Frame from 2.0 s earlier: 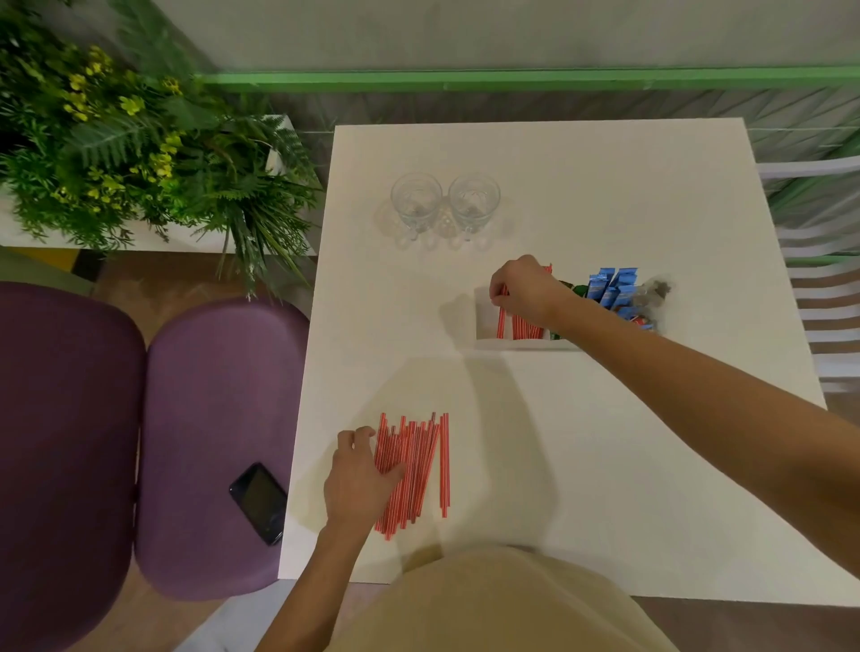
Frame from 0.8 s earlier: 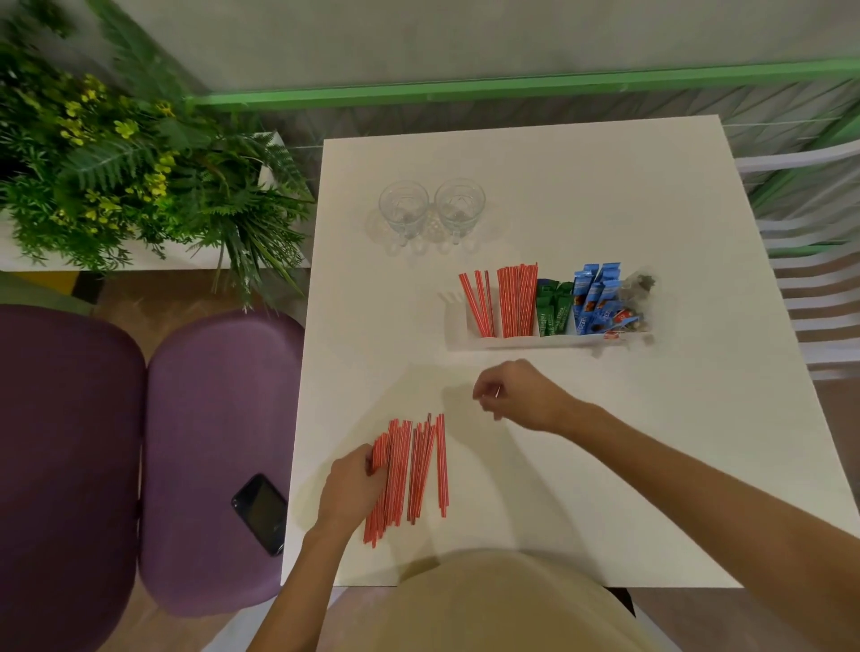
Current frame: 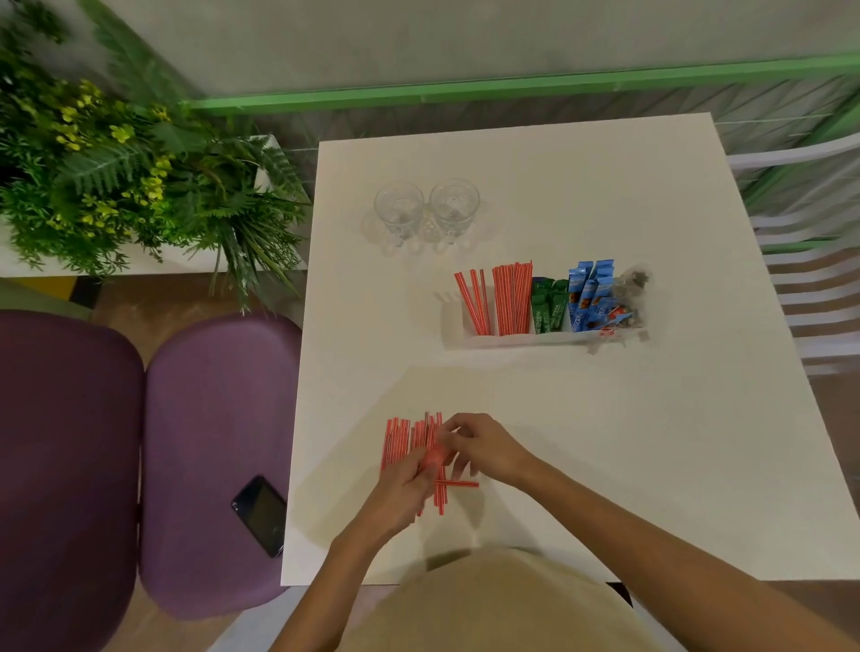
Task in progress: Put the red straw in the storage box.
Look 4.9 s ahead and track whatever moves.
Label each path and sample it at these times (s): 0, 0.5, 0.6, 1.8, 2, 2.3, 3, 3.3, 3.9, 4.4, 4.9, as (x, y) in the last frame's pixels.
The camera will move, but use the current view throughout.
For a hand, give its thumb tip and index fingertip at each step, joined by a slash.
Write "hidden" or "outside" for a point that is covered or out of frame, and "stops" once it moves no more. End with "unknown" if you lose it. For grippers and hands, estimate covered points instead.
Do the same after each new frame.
second bunch of red straws: (429, 462) (450, 462) (449, 461) (492, 286) (480, 299) (473, 309) (471, 302) stops
third bunch of red straws: (395, 450) (395, 450) (395, 450) (395, 450) (395, 450) (395, 450) (395, 450) (389, 463) (380, 470) (356, 461) (354, 425)
left hand: (436, 460)/(446, 469) (451, 477)/(452, 463) (449, 479)/(449, 467) (420, 440)/(426, 442) (414, 453)/(418, 455) (414, 459)/(419, 458) (396, 455)/(386, 435) (402, 458)/(376, 435) (388, 462)/(384, 458) (368, 438)/(375, 446) (356, 413)/(370, 423)
right hand: (440, 433)/(439, 444) (448, 456)/(446, 454) (456, 453)/(453, 450) (496, 264)/(499, 266) (478, 281)/(479, 283) (460, 299)/(464, 298) (463, 319)/(461, 311) (460, 478)/(460, 455) (457, 479)/(466, 463) (459, 453)/(468, 459) (437, 409)/(439, 424)

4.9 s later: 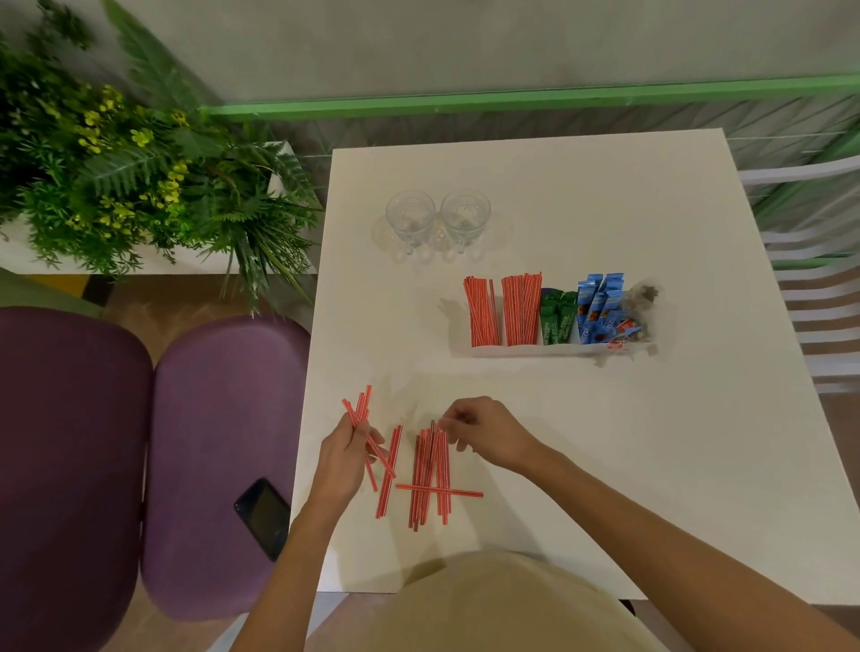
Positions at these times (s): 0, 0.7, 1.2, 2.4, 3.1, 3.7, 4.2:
third bunch of red straws: (363, 433) (438, 443) (457, 458) (494, 313) (493, 314) (493, 314) hidden
left hand: (363, 419)/(377, 430) (443, 460)/(444, 422) (459, 472)/(459, 420) (410, 436)/(424, 442) (390, 455)/(392, 448) (413, 469)/(408, 448) (442, 486)/(439, 462)
right hand: (443, 418)/(445, 433) (428, 445)/(427, 428) (453, 456)/(449, 462) (498, 285)/(497, 298) (492, 291)/(493, 266) (469, 497)/(452, 472) (453, 471)/(438, 441)

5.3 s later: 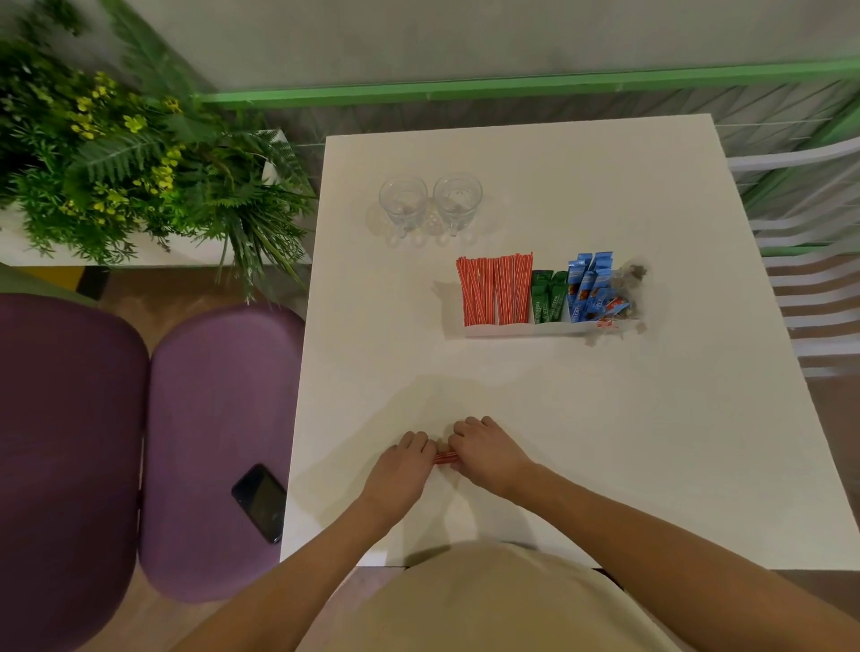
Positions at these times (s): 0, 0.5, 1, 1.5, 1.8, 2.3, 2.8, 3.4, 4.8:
fourth bunch of red straws: (445, 457) (446, 463) (453, 483) (449, 459) (452, 458) (463, 438) (468, 409) (486, 310) (474, 291)
left hand: (406, 493)/(420, 475) (402, 495)/(420, 479) (449, 491)/(442, 506) (454, 471)/(450, 455) (463, 460)/(462, 453) (462, 442)/(464, 436) (477, 408)/(473, 403) (486, 320)/(481, 341) (483, 313)/(452, 263)
right hand: (452, 452)/(459, 447) (463, 454)/(459, 457) (458, 476)/(455, 472) (466, 452)/(459, 450) (456, 441)/(454, 452) (475, 440)/(466, 435) (475, 402)/(475, 407) (495, 304)/(495, 306) (471, 267)/(476, 249)

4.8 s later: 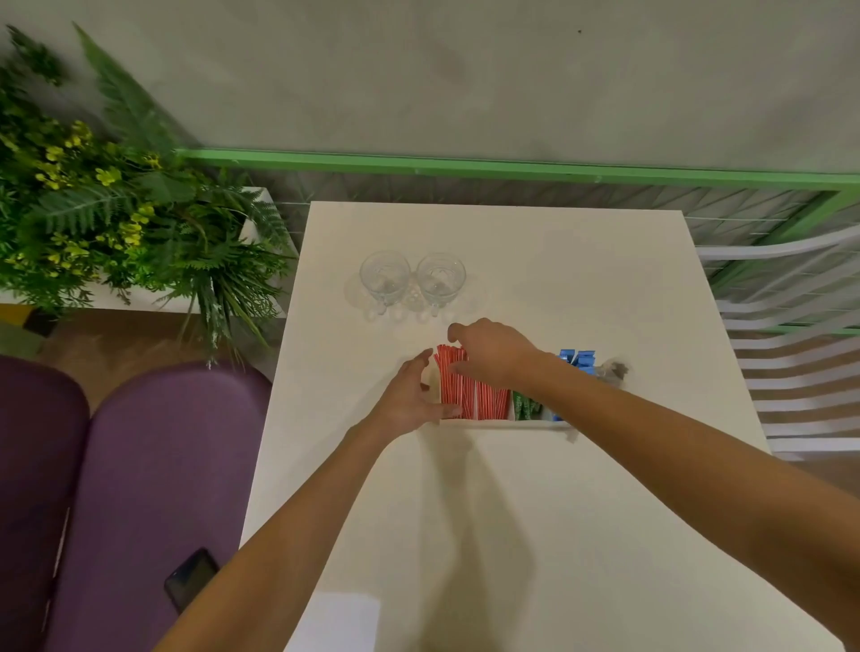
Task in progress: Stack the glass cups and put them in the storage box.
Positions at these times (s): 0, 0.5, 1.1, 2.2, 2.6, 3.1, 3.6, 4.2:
clear glass cup: (384, 278) (384, 278) (382, 276) (400, 385) (403, 389) stops
left hand: (461, 407)/(431, 348) (378, 314)/(360, 283) (392, 304)/(366, 254) (414, 421)/(391, 361) (417, 424)/(393, 367) (422, 421)/(387, 356) (421, 327)/(406, 293) (434, 307)/(421, 260)
right hand: (451, 361)/(457, 340) (414, 312)/(417, 307) (393, 298)/(389, 251) (414, 404)/(397, 348) (417, 402)/(398, 353) (425, 403)/(402, 348) (454, 320)/(464, 281) (442, 293)/(454, 264)

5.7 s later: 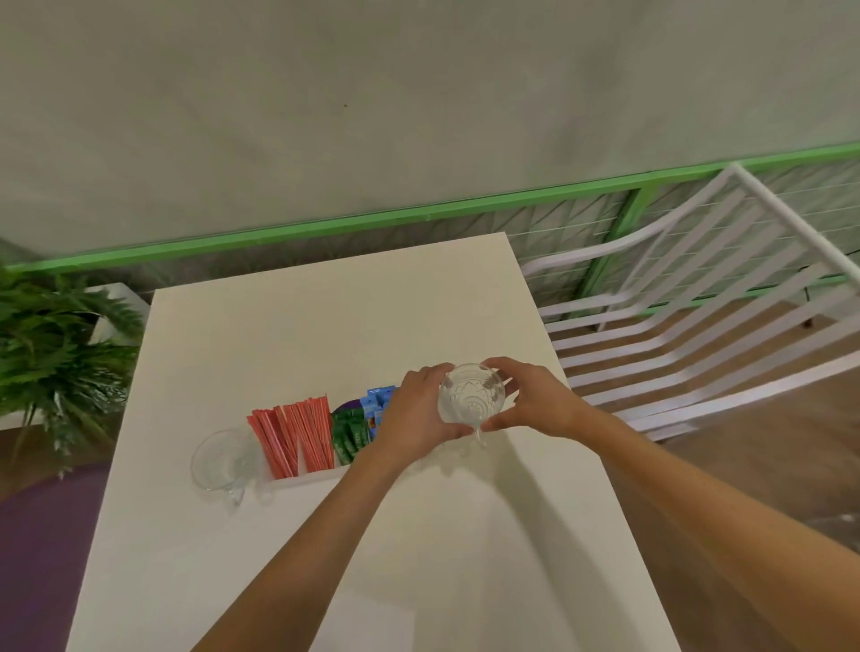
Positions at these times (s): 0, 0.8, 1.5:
clear glass cup: (472, 395) (480, 414) (466, 441)
left hand: (475, 430)/(454, 367) (470, 440)/(456, 383) (403, 412)/(412, 378)
right hand: (482, 430)/(478, 367) (484, 449)/(482, 392) (430, 383)/(442, 394)

